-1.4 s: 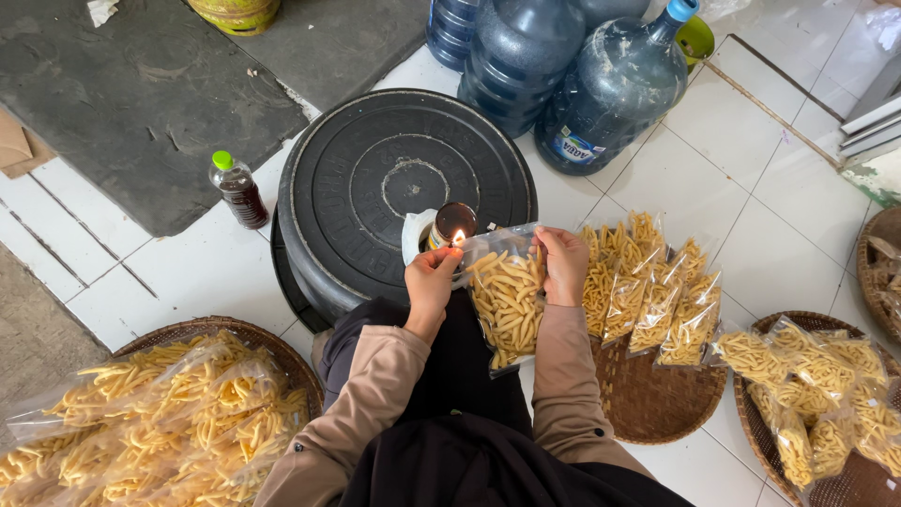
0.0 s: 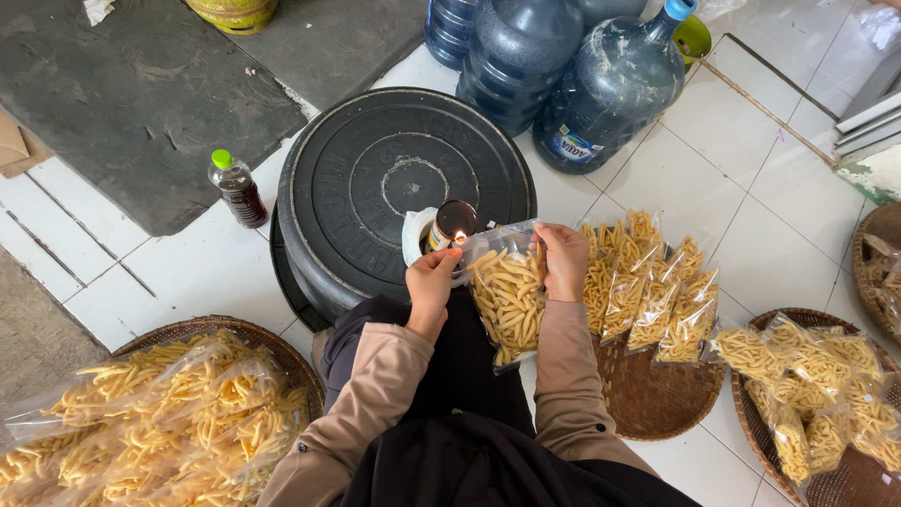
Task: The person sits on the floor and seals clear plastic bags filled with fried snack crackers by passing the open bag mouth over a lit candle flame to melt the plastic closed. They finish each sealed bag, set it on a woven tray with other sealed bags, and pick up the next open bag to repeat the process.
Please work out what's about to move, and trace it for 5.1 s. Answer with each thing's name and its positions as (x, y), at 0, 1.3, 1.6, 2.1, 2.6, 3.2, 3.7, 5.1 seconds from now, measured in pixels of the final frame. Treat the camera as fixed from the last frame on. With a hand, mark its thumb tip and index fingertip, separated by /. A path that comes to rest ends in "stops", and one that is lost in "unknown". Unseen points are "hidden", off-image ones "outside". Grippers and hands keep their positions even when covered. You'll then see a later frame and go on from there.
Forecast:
clear bag of yellow crackers: (507, 296) (492, 297) (489, 298) (481, 300) (459, 315) (440, 334) (475, 369) (517, 388)
left hand: (459, 245)/(459, 246) (441, 248)/(441, 248) (452, 247)/(456, 250) (438, 250)/(440, 255) (409, 265)/(411, 268) (427, 327)/(424, 321) (447, 342)/(443, 340) (482, 341)/(485, 338)
right hand: (538, 220)/(535, 224) (516, 217)/(514, 221) (512, 220)/(510, 224) (496, 221)/(495, 225) (471, 232)/(469, 237) (426, 386)/(405, 315) (514, 333)/(526, 293) (576, 354)/(573, 347)

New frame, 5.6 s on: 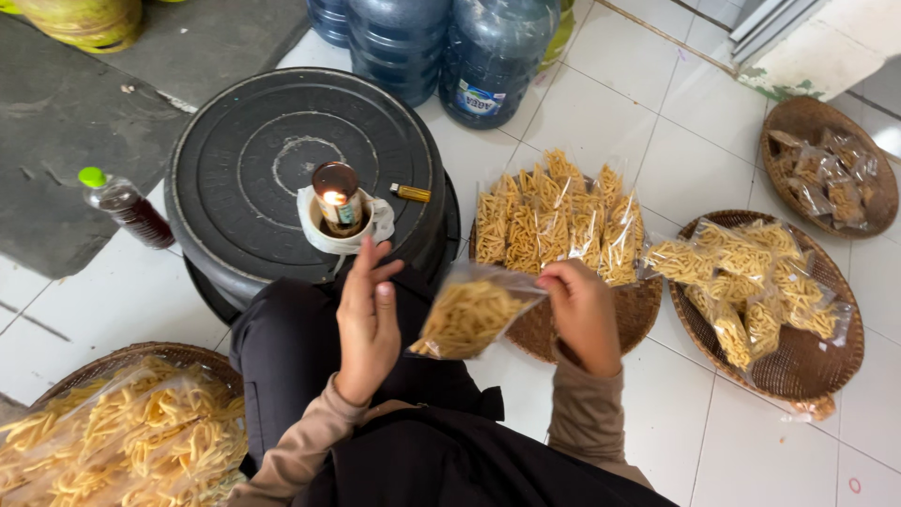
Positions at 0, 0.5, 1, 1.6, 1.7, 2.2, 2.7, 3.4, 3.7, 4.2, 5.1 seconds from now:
clear bag of yellow crackers: (472, 314) (700, 270) (702, 291) stops
clear bag of yellow crackers with a small white label: (491, 228) (491, 228) (491, 228) (483, 229) (484, 237) (394, 280) (347, 310) (347, 311) (356, 329) (358, 335) (369, 324)
left hand: (384, 281)/(366, 238) (353, 290)/(340, 265) (416, 300)/(401, 272) (436, 305)/(436, 288) (447, 307)/(442, 281) (371, 297)/(389, 242) (323, 342)/(338, 258) (324, 290)/(323, 258) (308, 301)/(345, 269) (301, 303)/(363, 266) (332, 308)/(358, 264)
right hand: (547, 282)/(546, 278) (663, 259)/(661, 260) (493, 192)/(521, 184) (498, 228)/(500, 226) (511, 243)/(513, 239) (482, 255)/(438, 223) (421, 265)/(368, 228) (423, 275)/(386, 242) (419, 296)/(378, 276) (416, 306)/(383, 270) (422, 283)/(396, 244)

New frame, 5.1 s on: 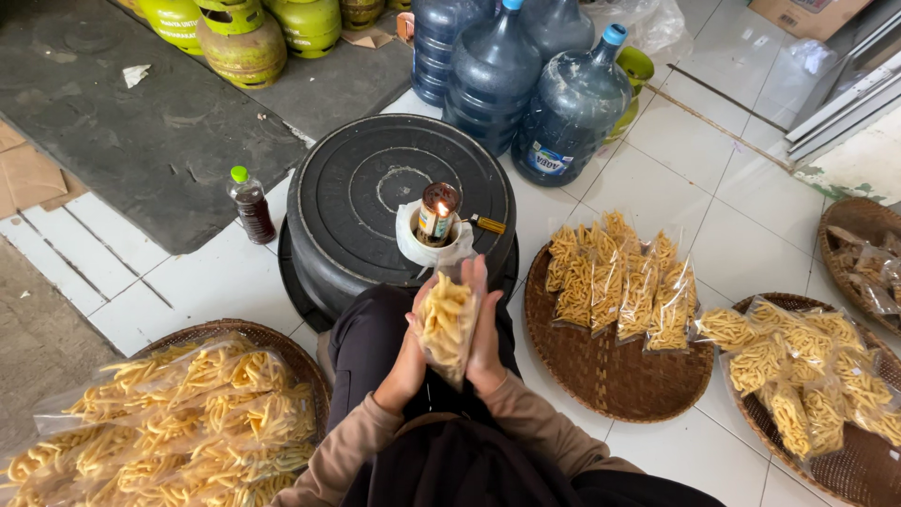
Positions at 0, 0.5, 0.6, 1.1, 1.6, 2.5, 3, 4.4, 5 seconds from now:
clear bag of yellow crackers with a small white label: (448, 323) (447, 308) (459, 308) (480, 314) (461, 324) (455, 334) (456, 334) (463, 333) (459, 345)
left hand: (412, 308)/(434, 278) (410, 282)/(423, 257) (423, 286)/(416, 261) (454, 304)/(444, 292) (423, 310)/(421, 304) (412, 304)/(436, 306) (409, 301)/(421, 297) (448, 296)/(447, 287) (452, 311)/(446, 308)
right hand: (493, 300)/(472, 264) (462, 299)/(456, 273) (458, 295)/(444, 266) (483, 244)/(421, 247) (483, 290)/(463, 270) (502, 308)/(481, 288) (510, 284)/(500, 288) (489, 291)/(494, 289) (457, 311)/(460, 304)

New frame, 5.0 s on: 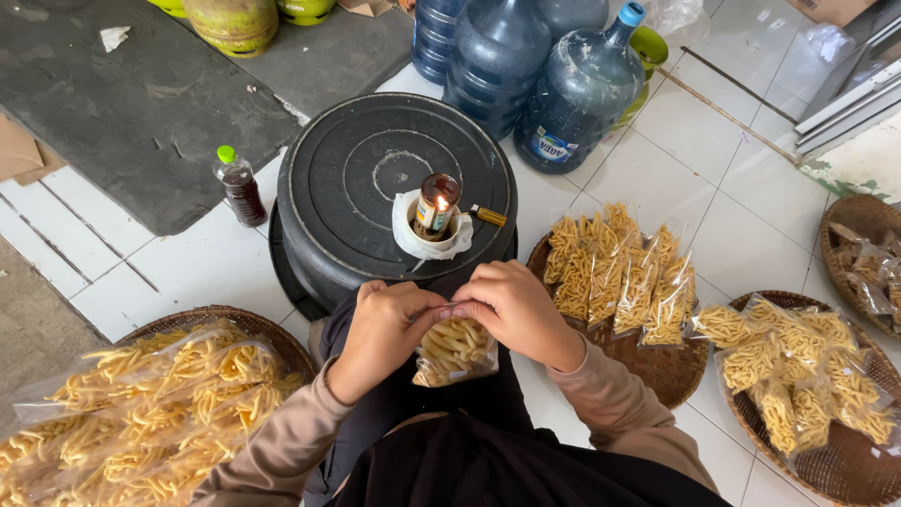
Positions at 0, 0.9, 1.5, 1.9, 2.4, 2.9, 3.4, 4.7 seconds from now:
clear bag of yellow crackers with a small white label: (456, 346) (458, 371) (459, 382) (460, 370) (460, 370) (466, 375) (450, 382) (469, 337)
left hand: (450, 312)/(444, 308) (444, 359)/(447, 358) (452, 362)/(452, 362) (444, 358)/(452, 351) (438, 368)/(455, 353) (418, 370)/(429, 365) (454, 358)/(450, 329) (450, 263)/(450, 263)
right hand: (455, 311)/(458, 304) (471, 348)/(471, 355) (466, 355)/(471, 354) (468, 349)/(472, 349) (477, 360)/(470, 356) (488, 355)/(488, 362) (463, 347)/(461, 350) (465, 256)/(458, 258)

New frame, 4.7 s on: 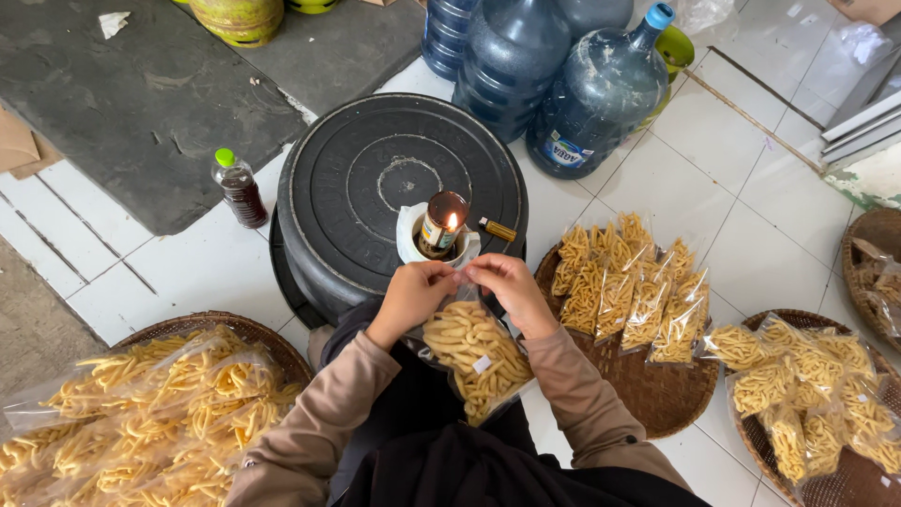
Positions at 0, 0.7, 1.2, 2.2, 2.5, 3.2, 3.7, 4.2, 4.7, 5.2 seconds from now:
clear bag of yellow crackers with a small white label: (473, 355) (474, 327) (478, 323) (482, 318) (483, 316) (486, 312) (488, 309) stops
left hand: (456, 278)/(455, 277) (448, 246)/(448, 259) (451, 244)/(451, 254) stops
right hand: (472, 270)/(464, 272) (461, 241)/(457, 244) (463, 239)/(459, 240) (467, 236)/(464, 237) (469, 235)/(466, 235) (471, 228)/(468, 231) (473, 224)/(471, 228) stops

